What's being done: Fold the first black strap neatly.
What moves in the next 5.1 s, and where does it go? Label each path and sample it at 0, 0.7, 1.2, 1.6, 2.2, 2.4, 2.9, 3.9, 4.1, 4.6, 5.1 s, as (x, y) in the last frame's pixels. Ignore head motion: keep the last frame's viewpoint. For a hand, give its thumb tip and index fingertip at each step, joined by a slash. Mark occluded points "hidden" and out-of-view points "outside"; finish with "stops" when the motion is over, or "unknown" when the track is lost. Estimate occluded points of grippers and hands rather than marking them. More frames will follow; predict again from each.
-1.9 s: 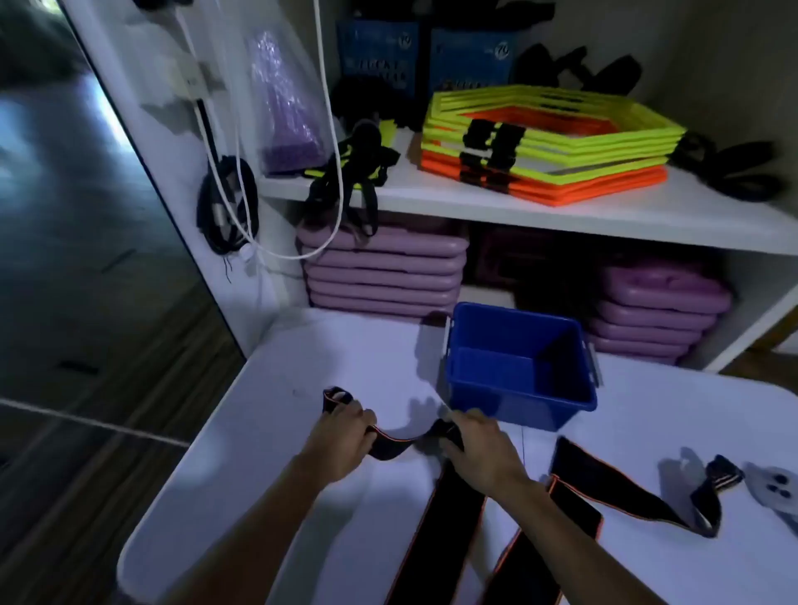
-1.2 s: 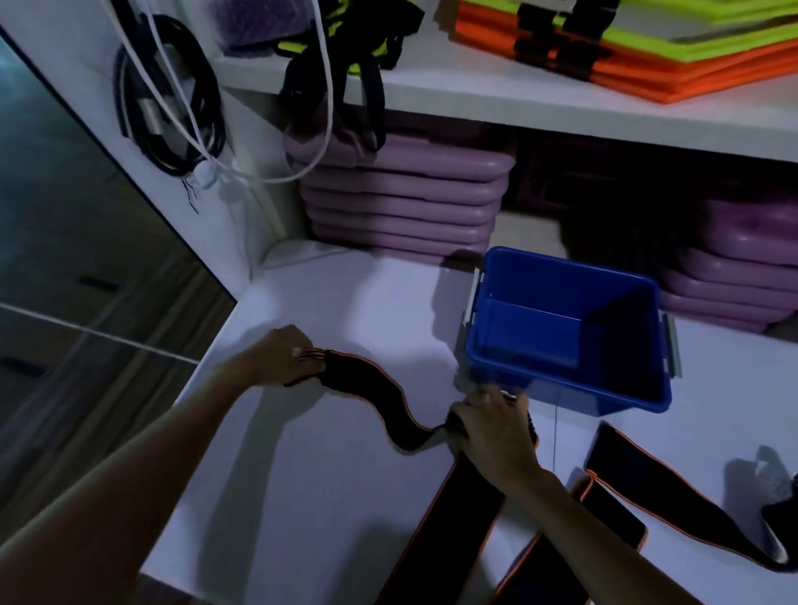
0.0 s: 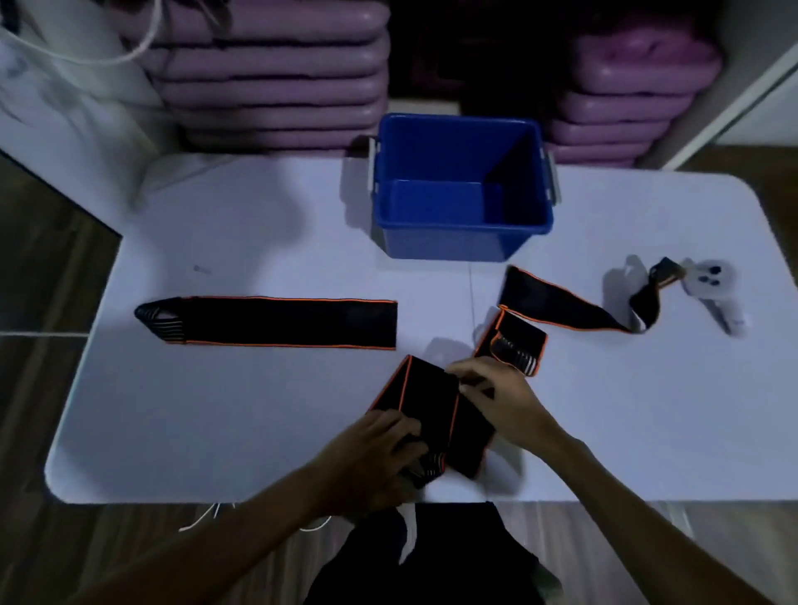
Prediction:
black strap with orange edges: (274, 322) (274, 322) (274, 322) (251, 319) (270, 325) (282, 326) (266, 369) (262, 356) (266, 354) (270, 362) (275, 367)
black strap with orange edges: (418, 412) (324, 353) (259, 315) (250, 312) (271, 323) (283, 325) (265, 369) (261, 356) (266, 354) (270, 362) (275, 367)
left hand: (414, 490)/(415, 452) (205, 287)/(211, 262) (144, 306)/(141, 290) (135, 318)/(135, 308) (128, 318)/(120, 312) (144, 307)/(143, 302) (303, 434)/(300, 416) (304, 437)/(304, 426) (319, 451)/(311, 434) (294, 433)/(290, 412) (307, 436)/(294, 415)
right hand: (467, 389)/(446, 373) (392, 357)/(410, 371) (314, 292)/(318, 295) (336, 318)/(337, 297) (358, 353)/(354, 317) (372, 365)/(372, 329) (347, 471)/(342, 416) (321, 405)/(322, 402) (329, 426)/(328, 401) (319, 409)/(318, 400) (326, 424)/(320, 398)

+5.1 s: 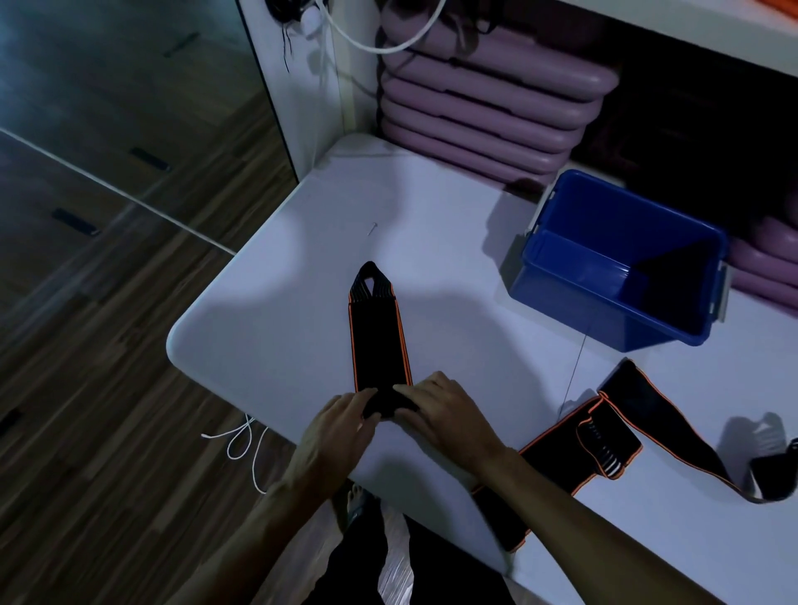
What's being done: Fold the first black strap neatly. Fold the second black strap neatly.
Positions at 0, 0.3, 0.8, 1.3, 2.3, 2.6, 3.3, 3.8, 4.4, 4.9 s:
black strap with orange edges: (378, 341) (376, 335) (383, 348) (380, 332) (456, 311) (470, 302) stops
black strap with orange edges: (378, 341) (376, 335) (383, 348) (380, 332) (456, 311) (470, 302) stops
black strap with orange edges: (561, 462) (561, 462) (561, 462) (561, 462) (561, 462) (561, 462) (536, 472) (498, 414) (490, 430) (490, 430)
left hand: (378, 414)/(371, 390) (369, 382)/(369, 377) (376, 394)/(368, 366) (365, 357)/(360, 336) (433, 328)/(437, 315) (460, 325)/(450, 287) (630, 495)/(624, 489) (437, 340)/(444, 338) (541, 388)/(549, 378) outside
right hand: (397, 413)/(398, 387) (391, 378)/(396, 368) (400, 393)/(401, 369) (401, 371)/(405, 344) (479, 340)/(480, 311) (505, 341)/(517, 319) (597, 498)/(652, 459) (575, 431)/(582, 450) (663, 475)/(664, 462) outside

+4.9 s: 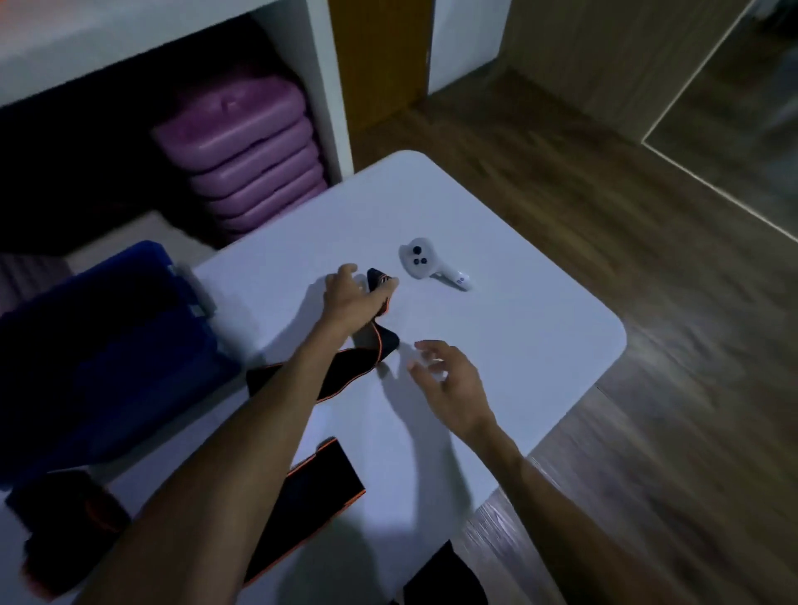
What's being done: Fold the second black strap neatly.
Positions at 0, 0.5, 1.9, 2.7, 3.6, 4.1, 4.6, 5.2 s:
black strap with orange edges: (299, 505) (299, 505) (299, 505) (221, 562) outside outside outside outside
black strap with orange edges: (355, 362) (352, 368) (224, 562) (179, 602) outside outside outside outside
left hand: (394, 280)/(360, 268) (369, 287)/(368, 286) outside outside outside outside outside outside
right hand: (410, 362)/(417, 347) (384, 356)/(384, 339) outside/(254, 536) outside/(236, 552) outside outside outside outside

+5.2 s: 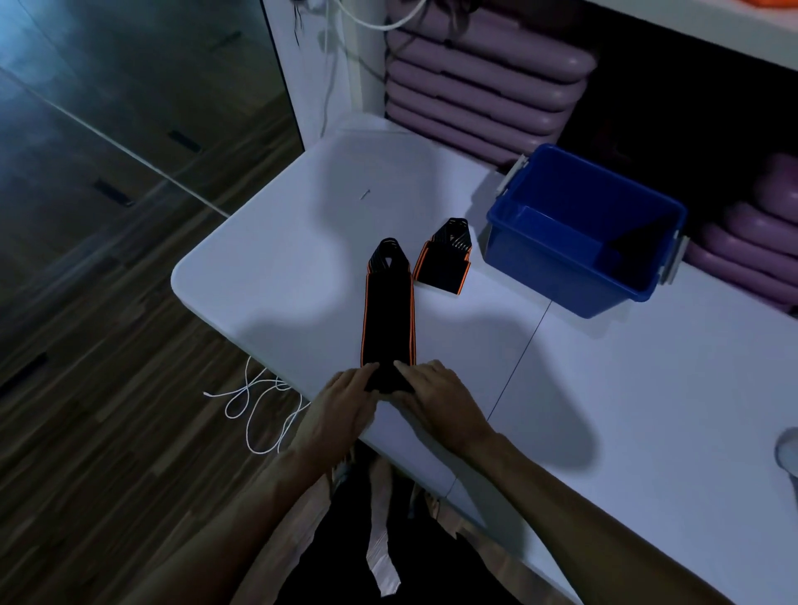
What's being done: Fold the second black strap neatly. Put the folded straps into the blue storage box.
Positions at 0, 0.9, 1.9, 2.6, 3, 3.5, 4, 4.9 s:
black strap with orange edges: (389, 318) (391, 332) (400, 332) (417, 324) (417, 333) (415, 334) (414, 351) (523, 258)
black strap with orange edges: (389, 318) (392, 332) (400, 332) (417, 325) (418, 334) (416, 335) (414, 352) (523, 259)
left hand: (373, 393)/(373, 366) (376, 391)/(367, 359) (376, 342)/(369, 326) (388, 333)/(378, 306) (388, 335)/(398, 304) (386, 332)/(401, 313) (394, 352)/(388, 351) (498, 239)/(525, 186)
right hand: (392, 389)/(399, 362) (402, 376)/(400, 351) (398, 345)/(410, 326) (405, 359)/(428, 333) (417, 347)/(432, 324) (414, 348)/(431, 331) (419, 370)/(430, 348) (522, 277)/(531, 249)

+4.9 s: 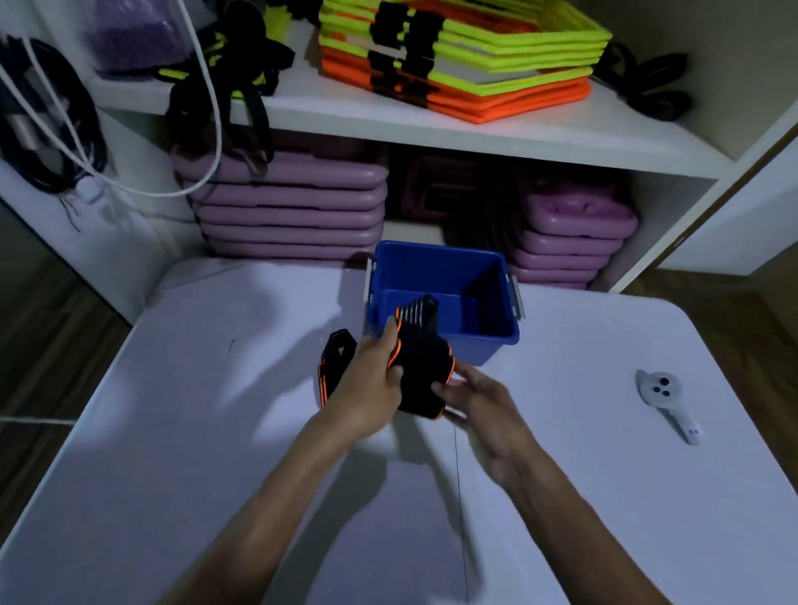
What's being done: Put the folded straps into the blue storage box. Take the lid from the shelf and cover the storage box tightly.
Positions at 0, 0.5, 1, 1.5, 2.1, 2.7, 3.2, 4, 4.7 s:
black strap with orange edges: (335, 364) (335, 364) (335, 364) (345, 374) (366, 426) (470, 252) (445, 322) hidden hidden
black strap with orange edges: (335, 364) (335, 364) (335, 364) (345, 374) (366, 426) (470, 252) (445, 322) hidden hidden
black strap with orange edges: (421, 362) (421, 321) (402, 317) (400, 316) (400, 316) (400, 316) (400, 316) hidden hidden
black strap with orange edges: (421, 362) (421, 321) (402, 317) (400, 316) (400, 316) (400, 316) (400, 316) hidden hidden
left hand: (398, 363)/(396, 307) (407, 299)/(398, 283) (391, 282)/(394, 283) (337, 372)/(333, 402) (352, 430)/(351, 450) (457, 243)/(443, 261) (431, 323)/(422, 319) outside unknown
right hand: (435, 389)/(429, 360) (428, 318)/(427, 313) (418, 306)/(424, 304) (355, 375)/(365, 395) (369, 442)/(382, 453) (484, 258)/(476, 254) (463, 330)/(457, 329) outside outside

